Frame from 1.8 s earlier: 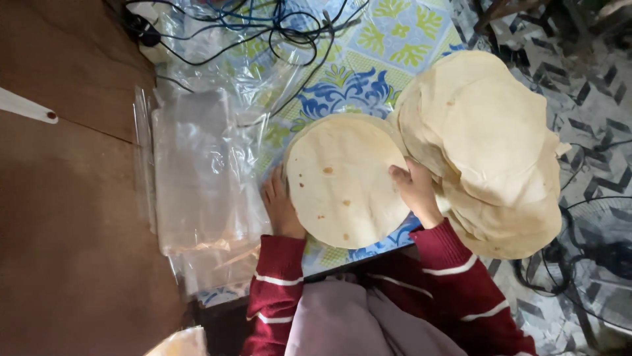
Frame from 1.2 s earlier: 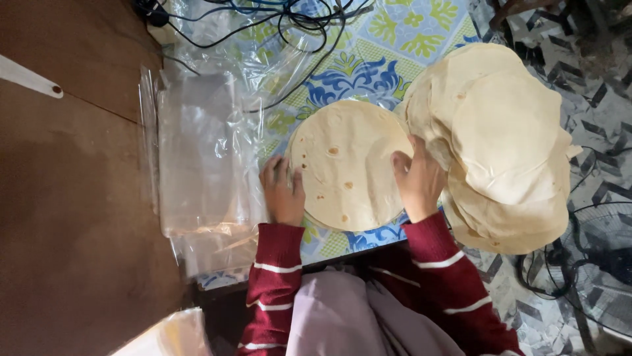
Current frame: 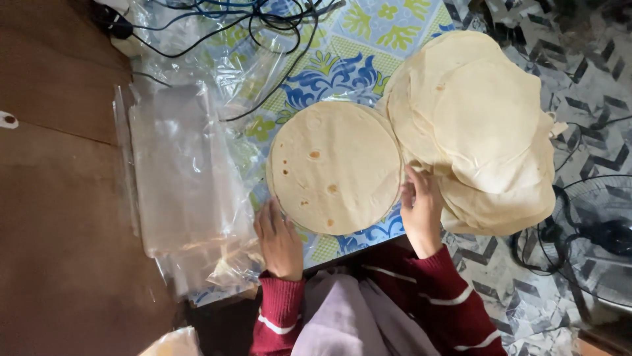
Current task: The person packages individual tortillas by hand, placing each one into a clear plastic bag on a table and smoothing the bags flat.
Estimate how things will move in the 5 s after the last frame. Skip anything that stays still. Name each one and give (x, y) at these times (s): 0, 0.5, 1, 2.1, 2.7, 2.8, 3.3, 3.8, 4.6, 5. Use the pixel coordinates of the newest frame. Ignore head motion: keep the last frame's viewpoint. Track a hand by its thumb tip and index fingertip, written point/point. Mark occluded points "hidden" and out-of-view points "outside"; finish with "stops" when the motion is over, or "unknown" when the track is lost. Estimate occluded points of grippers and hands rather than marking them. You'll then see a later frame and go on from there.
left hand: (288, 220)/(272, 199) (269, 221)/(257, 195) (281, 208)/(264, 188) (284, 189)/(266, 185) (281, 183)/(272, 184) (280, 183)/(271, 184) (274, 185)/(263, 181) (270, 188)/(264, 184) (286, 179)/(262, 171) (288, 180)/(262, 180)
right hand: (406, 189)/(407, 167) (393, 187)/(392, 171) (394, 187)/(389, 169) (387, 182)/(397, 177) (390, 183)/(400, 181) (390, 183)/(400, 182) (390, 184)/(398, 182) (395, 184)/(401, 182) (389, 182)/(400, 181) (387, 181)/(401, 173)

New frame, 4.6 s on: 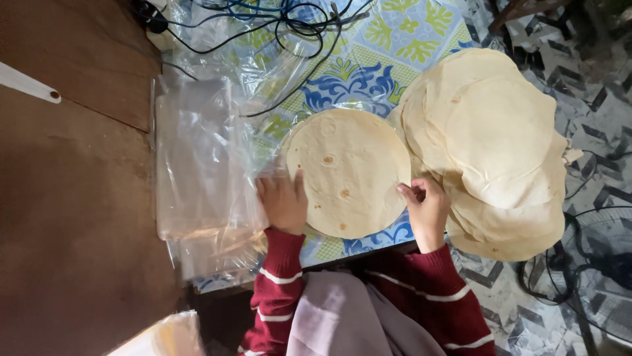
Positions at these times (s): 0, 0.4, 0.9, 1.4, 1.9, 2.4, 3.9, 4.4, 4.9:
single clear plastic bag: hidden hidden hidden hidden hidden hidden (300, 211) (362, 223) (408, 209)
left hand: (300, 174)/(278, 164) (301, 175)/(276, 173) (293, 172)/(277, 177) (292, 170)/(278, 169) (287, 211)/(279, 200) (301, 211)/(285, 192) (324, 242)/(291, 196) (354, 228)/(373, 211) (256, 225)/(224, 197)
right hand: (400, 186)/(412, 186) (398, 185)/(413, 179) (414, 184)/(416, 179) (416, 186)/(418, 180) (411, 197)/(420, 180) (334, 229)/(337, 186) (318, 243)/(294, 220) (401, 219)/(381, 207) (434, 197)/(428, 192)

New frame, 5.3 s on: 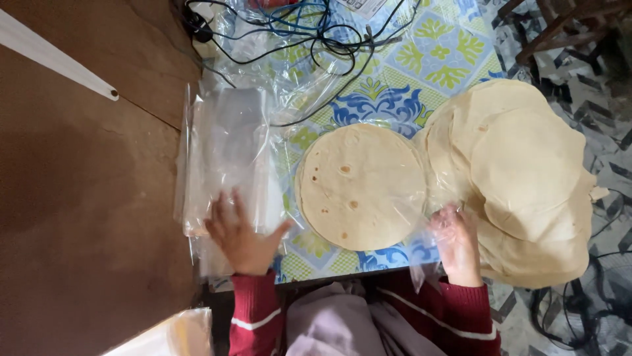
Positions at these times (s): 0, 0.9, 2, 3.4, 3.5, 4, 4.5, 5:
flat stack of clear plastic bags: (228, 162) (230, 148) (256, 142) (377, 63) (382, 57) (381, 64) (385, 63) (376, 63)
single clear plastic bag: (427, 225) (376, 236) (378, 234) (385, 237) (381, 239) (370, 238) (374, 236) (372, 241)
left hand: (285, 223)/(233, 190) (229, 183)/(170, 193) (249, 153)/(215, 130) (389, 54)/(378, 57) (389, 45)/(386, 52) (338, 216)/(351, 150) (370, 165)/(374, 118) (331, 193)/(348, 156)
right hand: (454, 212)/(450, 208) (372, 225)/(366, 208) (377, 223)/(369, 210) (391, 225)/(384, 212) (394, 223)/(386, 215) (391, 227)/(384, 216) (395, 227)/(387, 215) (396, 237)/(390, 236)

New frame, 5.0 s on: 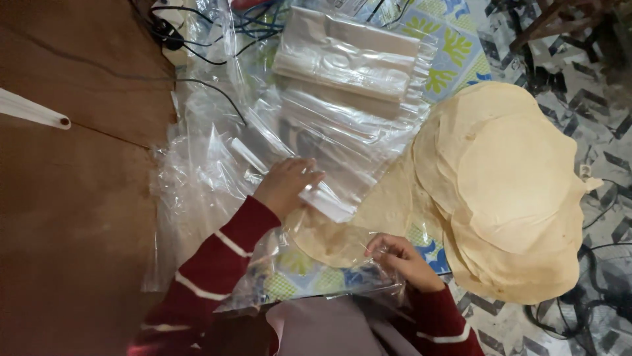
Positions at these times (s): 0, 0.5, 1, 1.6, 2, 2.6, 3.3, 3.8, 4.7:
flat stack of clear plastic bags: (346, 74) (360, 78) (357, 77) (352, 84) (359, 60) (372, 62) (361, 74) (363, 70) (361, 66)
single clear plastic bag: (351, 262) (360, 261) (361, 255) (357, 259) (359, 257) (358, 259) (357, 258) (353, 254) (358, 249)
left hand: (306, 213)/(322, 174) (353, 65)/(352, 63) (390, 61)/(392, 24) (360, 134)/(364, 84) (395, 90)/(388, 50) (312, 40)/(306, 25) (293, 63)/(286, 44) (329, 69)/(313, 36) (339, 74)/(331, 42)

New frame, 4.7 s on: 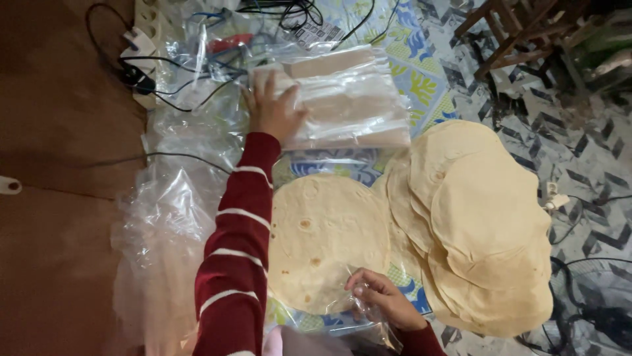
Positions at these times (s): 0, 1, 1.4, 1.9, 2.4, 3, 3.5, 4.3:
single clear plastic bag: (341, 295) (338, 293) (339, 292) (348, 292) (355, 291) (344, 296) (342, 291) (336, 291)
loose pile of crumpled plastic bags: (166, 247) (166, 247) (166, 247) (166, 247) (166, 247) (166, 247) (136, 309) (147, 303)
crinkled clear plastic bag: (197, 64) (212, 45) (223, 31) (313, 18) hidden hidden hidden hidden
left hand: (308, 117)/(298, 87) (214, 82)/(182, 65) (187, 56)/(185, 57) (356, 126)/(355, 119) (279, 122)/(276, 112) (232, 276)/(231, 262) (146, 313)/(143, 283) (206, 248)/(182, 242)

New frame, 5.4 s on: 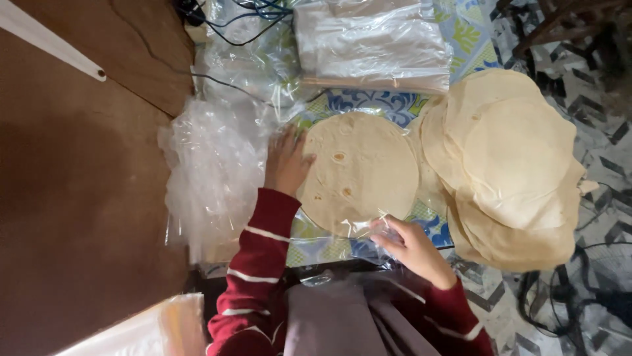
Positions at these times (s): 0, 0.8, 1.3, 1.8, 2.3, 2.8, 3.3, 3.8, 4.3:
single clear plastic bag: (361, 216) (388, 208) (383, 213) (384, 209) (378, 205) (371, 206) (374, 205) stops
loose pile of crumpled plastic bags: (212, 178) (212, 178) (212, 178) (212, 178) (212, 178) (212, 178) (210, 174) (225, 163) (233, 96)
left hand: (314, 156)/(308, 132) (310, 152)/(299, 128) (308, 154)/(299, 131) (310, 147)/(298, 122) (296, 157)/(283, 153) (298, 208)/(280, 192) (249, 199)/(225, 170) (222, 183)/(191, 154) (209, 91)/(212, 75)
right hand: (371, 244)/(366, 231) (421, 214)/(431, 212) (422, 216)/(427, 216) (424, 217)/(432, 220) (409, 205)/(426, 198) (397, 209)/(420, 190) (405, 211)/(419, 192) stops

